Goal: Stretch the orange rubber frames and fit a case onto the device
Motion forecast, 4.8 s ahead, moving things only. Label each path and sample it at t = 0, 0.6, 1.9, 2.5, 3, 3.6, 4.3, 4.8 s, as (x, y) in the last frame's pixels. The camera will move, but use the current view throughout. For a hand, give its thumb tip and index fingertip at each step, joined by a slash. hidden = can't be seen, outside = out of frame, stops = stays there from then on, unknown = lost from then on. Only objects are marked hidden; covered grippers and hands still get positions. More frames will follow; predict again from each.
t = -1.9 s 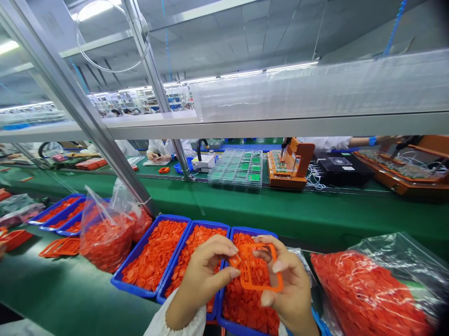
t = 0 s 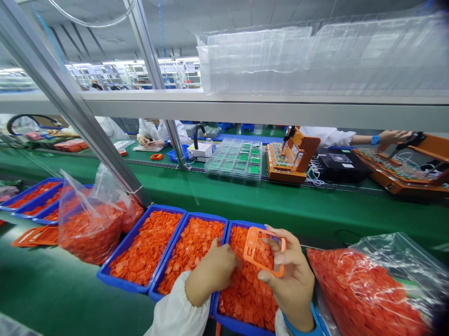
orange plastic frame: (265, 252) (263, 254) (255, 263) (262, 292) outside outside outside outside
left hand: (232, 282)/(239, 276) (236, 272)/(238, 278) (245, 253)/(248, 261) (237, 303)/(250, 297) outside outside unknown
right hand: (262, 272)/(274, 264) (263, 277)/(273, 265) (247, 290)/(261, 290) (279, 326)/(266, 281) (276, 264)/(271, 245) (290, 249)/(291, 251) (283, 251)/(282, 254) outside/(202, 307)

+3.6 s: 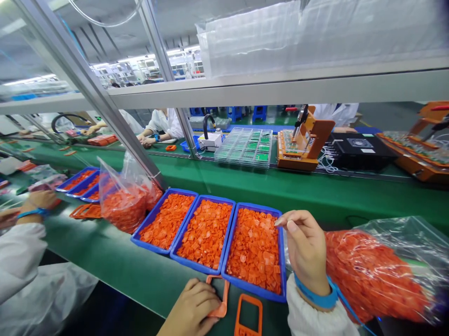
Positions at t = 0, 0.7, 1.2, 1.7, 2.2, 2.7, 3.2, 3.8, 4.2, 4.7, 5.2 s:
orange plastic frame: hidden hidden (226, 284) (244, 252) (239, 252) (242, 249) (244, 247) (260, 237) (249, 242) (246, 242) (260, 231)
right hand: (287, 219)/(288, 221) (280, 220)/(280, 223) outside/(209, 255) (235, 286)/(231, 229) (231, 284)/(226, 231) (235, 277)/(230, 226) (235, 277)/(233, 225) (244, 260)/(268, 215) (231, 266)/(251, 236) (228, 260)/(241, 236) (247, 243)/(266, 219)

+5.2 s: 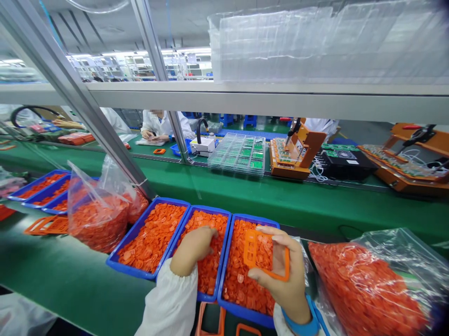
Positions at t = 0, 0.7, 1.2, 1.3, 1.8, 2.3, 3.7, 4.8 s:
orange plastic frame: (267, 255) (270, 251) (265, 252) (264, 252) (260, 258) (255, 251) (266, 241) (265, 242)
left hand: (207, 250)/(216, 240) (217, 226)/(223, 222) (221, 241)/(219, 234) (224, 238)/(222, 238) (245, 243)/(242, 248) (242, 232)/(249, 249) (233, 260)/(236, 264) (241, 250)/(251, 254)
right hand: (252, 271)/(272, 240) (255, 267)/(275, 232) (251, 270)/(268, 231) (250, 271)/(268, 233) (243, 270)/(263, 252) (239, 261)/(252, 248) (253, 250)/(271, 233) (253, 251)/(271, 233)

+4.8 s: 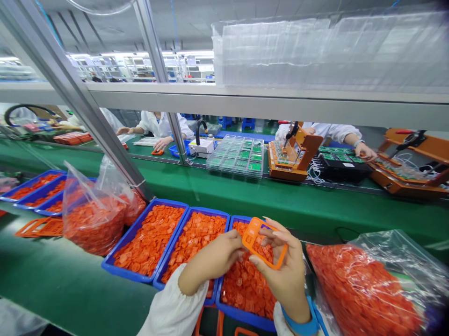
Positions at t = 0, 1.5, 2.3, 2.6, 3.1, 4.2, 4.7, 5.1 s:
orange plastic frame: (265, 244) (251, 253) (251, 277) (246, 333) outside (209, 328) stops
orange plastic frame: hidden hidden hidden hidden hidden outside (250, 326) (250, 310)
left hand: (240, 252)/(250, 256) (244, 245)/(244, 248) (224, 292)/(241, 287) outside/(244, 335) outside outside (176, 264)/(181, 257) (170, 230)/(172, 227)
right hand: (253, 252)/(271, 235) (238, 269)/(252, 257) (242, 328)/(250, 280) outside/(226, 317) (235, 327)/(224, 272) outside/(228, 284) outside/(228, 288) outside/(234, 278)

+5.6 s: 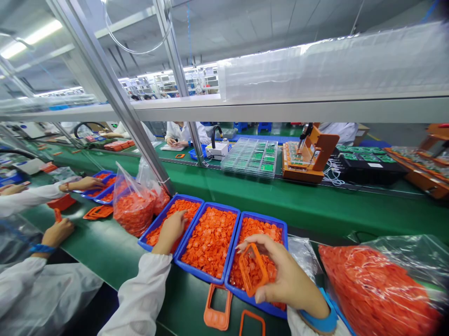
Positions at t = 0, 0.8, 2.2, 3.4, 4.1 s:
orange plastic frame: (253, 269) (253, 248) (259, 236) (259, 234) (254, 242)
left hand: (186, 218)/(189, 215) (240, 229)/(238, 235) (223, 235)/(225, 236) (237, 221)/(235, 227) (242, 229)/(246, 223)
right hand: (253, 310)/(243, 242) (248, 278)/(252, 234) (255, 259)/(262, 218) (254, 253)/(264, 217) (246, 268)/(255, 229)

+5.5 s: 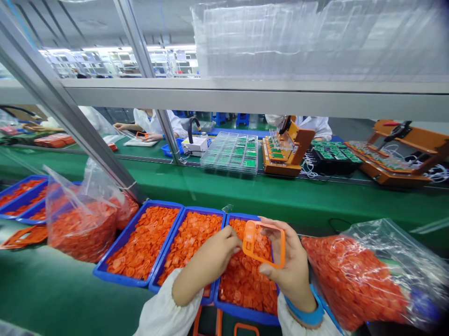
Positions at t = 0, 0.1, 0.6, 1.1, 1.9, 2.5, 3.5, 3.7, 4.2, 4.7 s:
orange plastic frame: (264, 244) (262, 244) (241, 251) (238, 259) (249, 323) outside outside stops
orange plastic frame: hidden hidden hidden hidden hidden hidden hidden outside (252, 305) (251, 294)
right hand: (262, 269)/(269, 224) (261, 270)/(269, 223) (250, 280)/(261, 231) (244, 296)/(254, 246) outside/(234, 253) (264, 312)/(238, 255) outside/(222, 297) outside/(219, 317) outside/(230, 268) outside/(233, 258)

